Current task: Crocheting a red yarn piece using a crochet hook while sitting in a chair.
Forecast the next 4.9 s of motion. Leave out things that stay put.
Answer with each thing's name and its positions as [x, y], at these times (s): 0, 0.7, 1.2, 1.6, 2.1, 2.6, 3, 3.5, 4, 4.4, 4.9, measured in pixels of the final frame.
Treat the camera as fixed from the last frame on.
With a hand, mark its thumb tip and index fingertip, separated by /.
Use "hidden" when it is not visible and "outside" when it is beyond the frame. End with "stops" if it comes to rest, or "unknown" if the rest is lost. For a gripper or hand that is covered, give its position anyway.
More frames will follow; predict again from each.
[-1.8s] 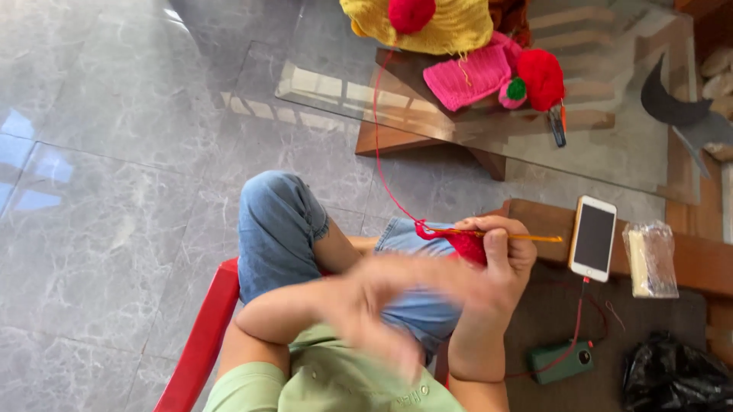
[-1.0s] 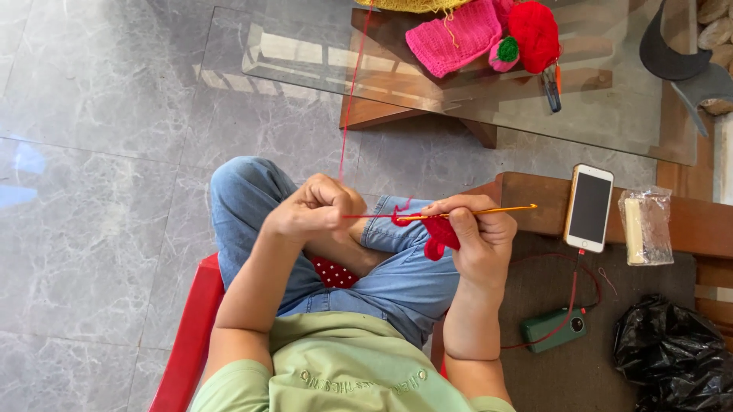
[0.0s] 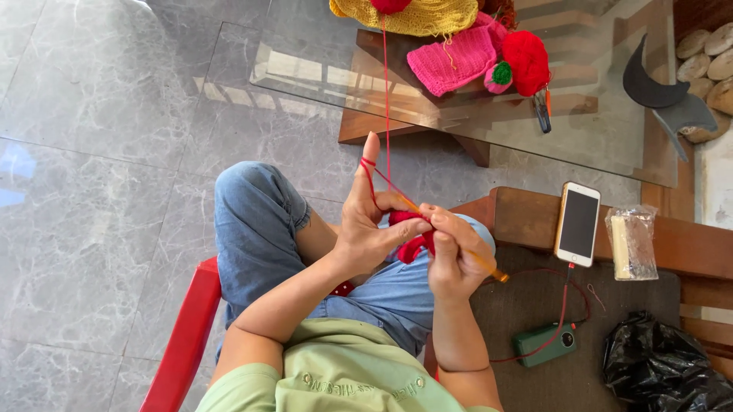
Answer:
orange crochet hook: [455, 239] [468, 234] [477, 229] [465, 224] [450, 222] [448, 239] [472, 242] [445, 221] [453, 235] [452, 213] [459, 218]
red crochet piece: [413, 235] [407, 235] [394, 235] [407, 236] [406, 226] [406, 229] [391, 233] [403, 226] [422, 227] [413, 234] [407, 232]
left hand: [432, 230]/[369, 142] [412, 234]/[397, 152] [398, 234]/[404, 164] [409, 232]/[406, 169] [414, 222]/[400, 160] [416, 235]/[399, 159] [397, 232]/[402, 169] [418, 227]/[405, 164] [410, 227]/[413, 174] [394, 226]/[401, 185] [388, 225]/[399, 184]
right hand: [440, 229]/[436, 218] [475, 237]/[454, 230] [488, 231]/[468, 227] [477, 225]/[458, 221] [450, 221]/[435, 212] [437, 242]/[428, 225] [472, 246]/[453, 231] [449, 222]/[434, 214] [454, 233]/[445, 220] [474, 210]/[454, 210] [476, 215]/[457, 214]

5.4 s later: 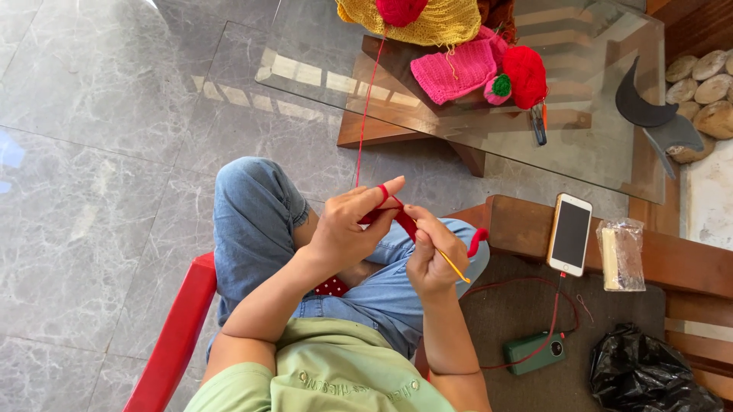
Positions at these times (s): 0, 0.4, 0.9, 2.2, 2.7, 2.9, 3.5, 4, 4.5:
orange crochet hook: [435, 244] [448, 242] [470, 232] [469, 237] [447, 224] [446, 217] [425, 235] [466, 236] [431, 221]
red crochet piece: [404, 222] [416, 227] [414, 234] [394, 230] [412, 232] [416, 231] [388, 217] [391, 229] [392, 222]
left hand: [392, 208]/[401, 183] [408, 225]/[410, 178] [406, 219]/[410, 182] [396, 221]/[400, 190] [416, 226]/[401, 205] [409, 227]/[378, 133] [412, 228]/[367, 135] [394, 228]/[377, 136] [416, 226]/[385, 145]
right hand: [420, 231]/[417, 223] [445, 244]/[436, 227] [489, 238]/[471, 232] [476, 236]/[457, 234] [455, 224]/[438, 222] [469, 215]/[450, 214] [410, 233]/[415, 222] [472, 236]/[451, 230] [440, 222]/[426, 216]

